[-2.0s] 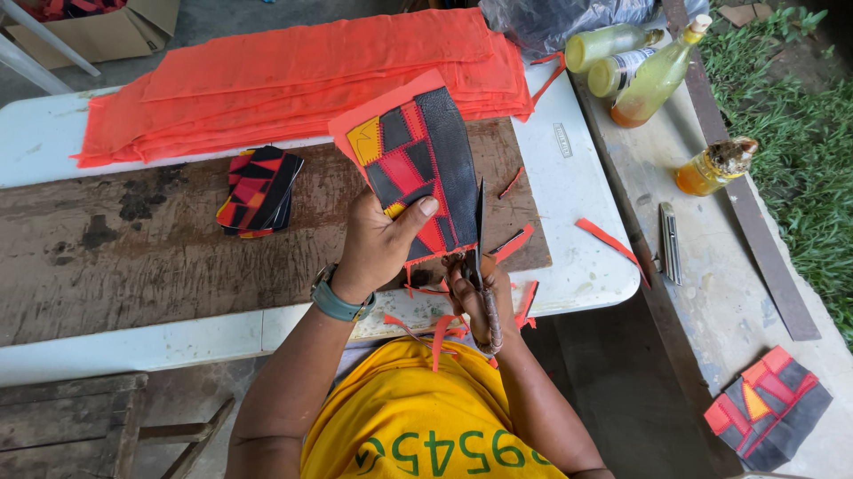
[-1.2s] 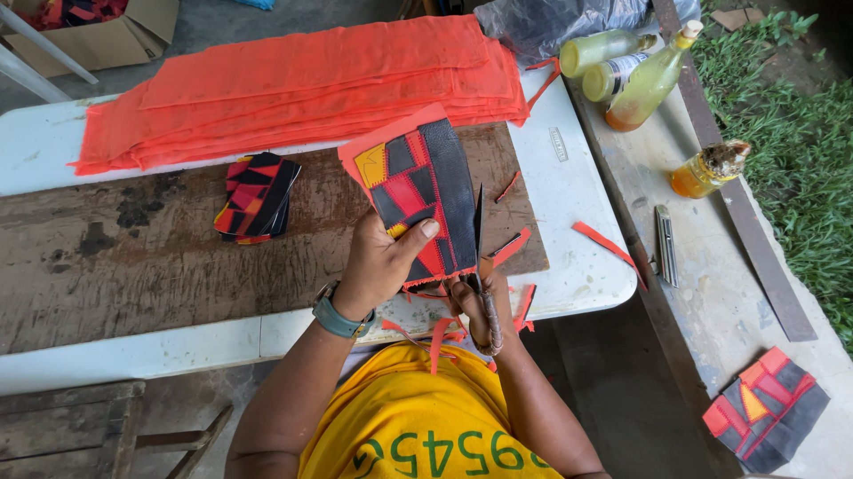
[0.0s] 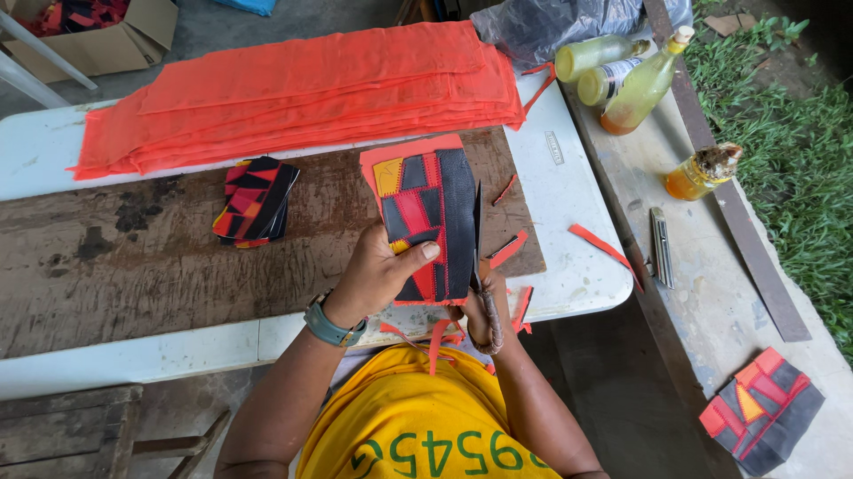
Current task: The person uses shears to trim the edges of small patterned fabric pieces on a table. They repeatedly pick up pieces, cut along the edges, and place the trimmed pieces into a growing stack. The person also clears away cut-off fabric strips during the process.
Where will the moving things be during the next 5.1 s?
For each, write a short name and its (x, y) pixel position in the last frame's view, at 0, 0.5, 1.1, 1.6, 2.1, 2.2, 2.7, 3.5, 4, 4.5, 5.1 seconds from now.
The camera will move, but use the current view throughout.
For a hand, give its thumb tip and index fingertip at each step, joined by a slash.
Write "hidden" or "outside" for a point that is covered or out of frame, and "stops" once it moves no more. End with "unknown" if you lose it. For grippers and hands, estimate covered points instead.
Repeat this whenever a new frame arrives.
metal shears with wrapped handles: (477, 270) (474, 271) (468, 273) (467, 274) (472, 269) (474, 258) (547, 220) (464, 254) (466, 254) (476, 252) (481, 250)
black, red and yellow patchwork piece: (422, 221) (423, 243) (420, 251) (418, 261) (424, 270) (421, 263) (430, 248) (391, 186) (395, 191) (406, 212) (410, 227)
left hand: (437, 246)/(440, 232) (430, 230)/(432, 222) (427, 234)/(434, 221) (427, 243)/(435, 227) (433, 251)/(439, 234) (433, 250)/(441, 233) (439, 270)/(451, 247) (446, 204)/(446, 195) (449, 209)/(448, 198) (456, 226)/(456, 232) (452, 241)/(457, 237)
right hand: (443, 279)/(445, 281) (441, 283)/(436, 271) (440, 281)/(436, 270) (448, 287)/(441, 287) (448, 277)/(444, 282) (456, 273)/(452, 284) (500, 243)/(495, 228) (444, 274)/(442, 256) (448, 269)/(444, 272) (455, 270)/(454, 267) (459, 268)/(450, 252)

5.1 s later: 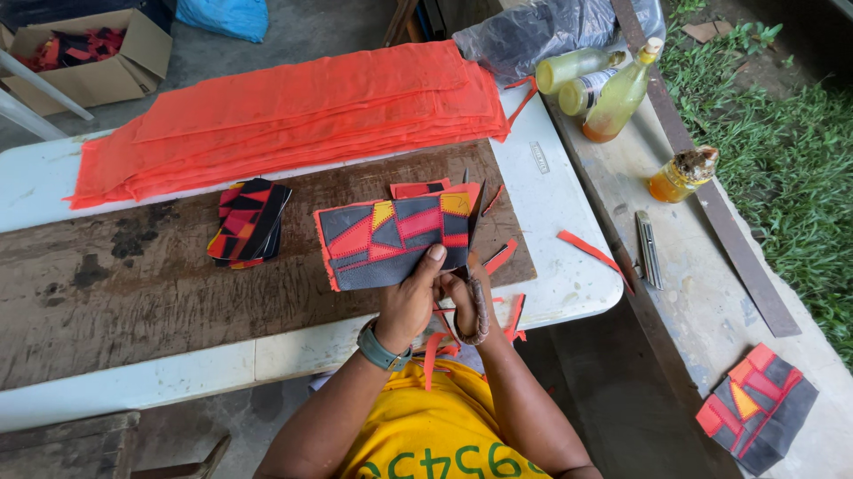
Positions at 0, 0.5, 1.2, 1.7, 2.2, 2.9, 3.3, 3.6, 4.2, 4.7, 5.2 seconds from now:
metal shears with wrapped handles: (467, 259) (471, 261) (451, 277) (453, 275) (459, 279) (451, 280) (454, 279) (449, 285) (453, 283) (457, 287) (464, 286)
black, red and yellow patchwork piece: (395, 239) (397, 236) (386, 185) (392, 190) (401, 189) (399, 192) (399, 192) (392, 196) (397, 210) (403, 216) (412, 232)
left hand: (436, 251)/(442, 247) (435, 251)/(437, 240) (390, 238)/(408, 201) (395, 240)/(414, 216) (395, 237)/(414, 206) (400, 229)/(411, 198) (402, 232)/(415, 201) (392, 202)/(403, 187) (395, 214)/(404, 200) (400, 219)/(408, 203) (409, 236)/(417, 218)
right hand: (446, 278)/(437, 262) (451, 279)/(445, 273) (435, 299)/(429, 286) (431, 294)/(430, 278) (443, 297)/(438, 300) (435, 301)/(433, 298) (443, 301)/(441, 307) (437, 305)/(437, 309) (433, 298)/(432, 293) (441, 300)/(439, 304) (435, 293)/(439, 300)

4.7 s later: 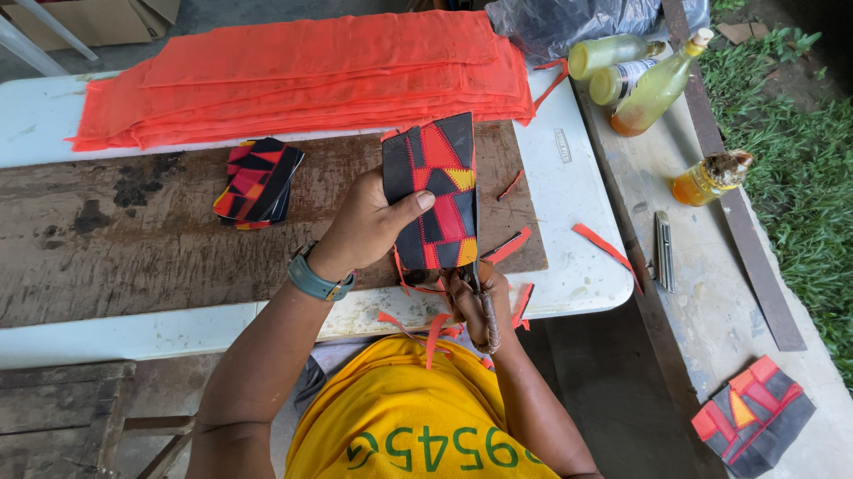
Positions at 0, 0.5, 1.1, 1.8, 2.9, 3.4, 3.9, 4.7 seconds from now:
metal shears with wrapped handles: (476, 273) (482, 272) (485, 273) (487, 257) (512, 243) (534, 212) (471, 258) (469, 250)
black, red and yellow patchwork piece: (432, 194) (439, 212) (445, 225) (447, 249) (418, 264) (423, 230) (394, 189) (400, 191)
left hand: (429, 197)/(438, 181) (436, 215)/(445, 197) (441, 225)/(449, 210) (450, 249)/(462, 234) (423, 264)/(448, 239) (463, 253)/(466, 234) (437, 193)/(443, 183) (447, 195)/(452, 190)
right hand: (458, 284)/(456, 288) (453, 276)/(456, 284) (445, 272)/(449, 278) (457, 258)/(449, 251) (488, 268)/(481, 273) (484, 242)/(479, 222) (449, 264)/(444, 252) (446, 257)/(444, 260)

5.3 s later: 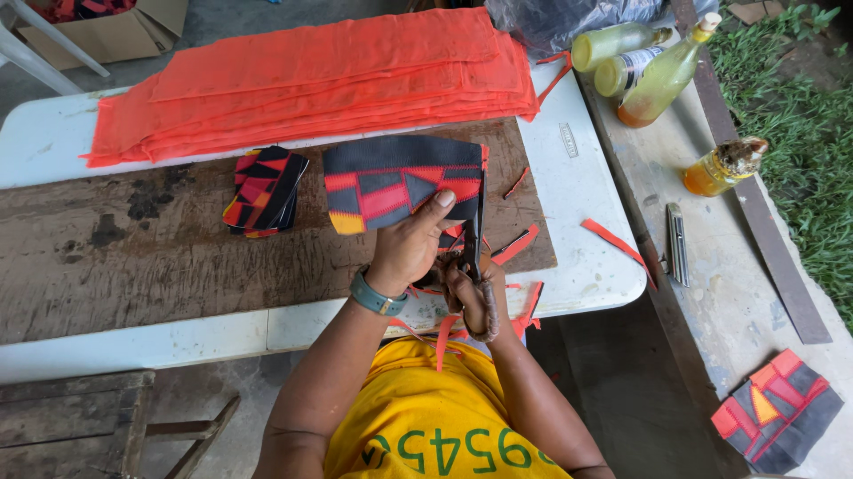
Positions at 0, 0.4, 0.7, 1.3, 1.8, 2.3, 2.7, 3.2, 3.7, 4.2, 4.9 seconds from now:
metal shears with wrapped handles: (476, 253) (479, 257) (483, 251) (487, 250) (489, 281) (492, 280) (586, 232) (573, 232) (566, 229) (576, 228) (618, 216)
black, red and yellow patchwork piece: (403, 181) (409, 209) (414, 204) (420, 224) (402, 198) (399, 201) (254, 165) (287, 195) (253, 184) (275, 193) (259, 192)
left hand: (444, 196)/(441, 175) (448, 220)/(456, 206) (454, 215)/(458, 204) (458, 233)/(464, 222) (439, 221)/(437, 196) (435, 223)/(429, 196) (268, 184)/(246, 147) (304, 180)/(270, 129) (314, 199)/(274, 159) (311, 180)/(269, 142) (386, 328)/(381, 306)
right hand: (454, 268)/(452, 275) (459, 270)/(458, 265) (462, 261)/(455, 262) (466, 266)/(458, 266) (497, 322)/(469, 334) (488, 314)/(474, 319) (566, 255)/(551, 262) (552, 250)/(541, 261) (543, 246)/(534, 258) (548, 250)/(541, 261) (590, 232)/(576, 236)

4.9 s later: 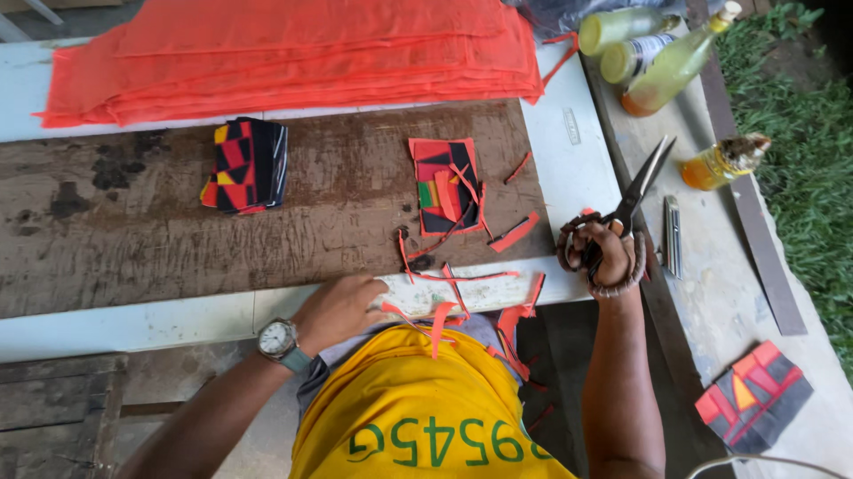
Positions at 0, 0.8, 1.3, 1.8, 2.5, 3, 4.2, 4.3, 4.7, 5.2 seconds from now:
metal shears with wrapped handles: (625, 213) (621, 205) (624, 222) (622, 229) (566, 203) (520, 240) (463, 266) (469, 266) (543, 218) (529, 209)
patchwork piece with green patch: (446, 186) (446, 186) (446, 186) (456, 194) (468, 183) (433, 111) (413, 126) (415, 124) (444, 205) (435, 212)
left hand: (387, 319)/(382, 297) outside (599, 342)/(617, 303) (460, 186)/(436, 141) (500, 214)/(500, 181) (454, 155)/(457, 146) (431, 172)/(443, 142) (433, 174)/(445, 146) (446, 241)/(463, 222) (450, 269)/(466, 233)
right hand: (596, 228)/(582, 231) (592, 223)/(582, 229) (592, 234)/(583, 236) (582, 238)/(578, 244) (512, 231)/(515, 213) (492, 262)/(492, 276) (441, 283)/(440, 263) (447, 281)/(443, 265) (492, 248)/(494, 234) (483, 248)/(487, 234)

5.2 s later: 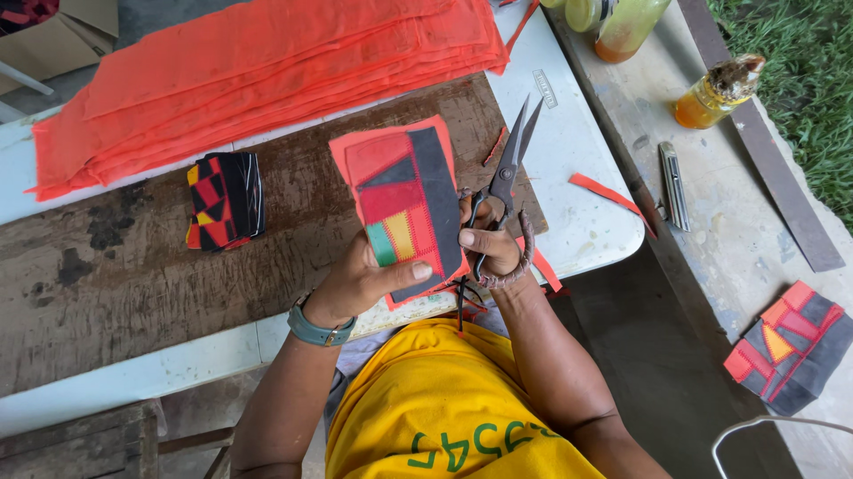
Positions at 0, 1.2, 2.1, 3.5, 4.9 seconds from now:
metal shears with wrapped handles: (503, 186) (435, 254) (439, 255) (451, 256) (463, 252)
patchwork piece with green patch: (403, 210) (334, 143) (337, 149) (353, 172) (390, 202)
left hand: (423, 267)/(434, 227) (377, 198)/(382, 162) (379, 204)/(382, 171) (383, 204)/(391, 198) (407, 227)/(414, 216)
right hand: (463, 236)/(465, 221) (415, 276)/(411, 256) (421, 277)/(418, 266) (434, 276)/(430, 268) (436, 266)/(431, 258)

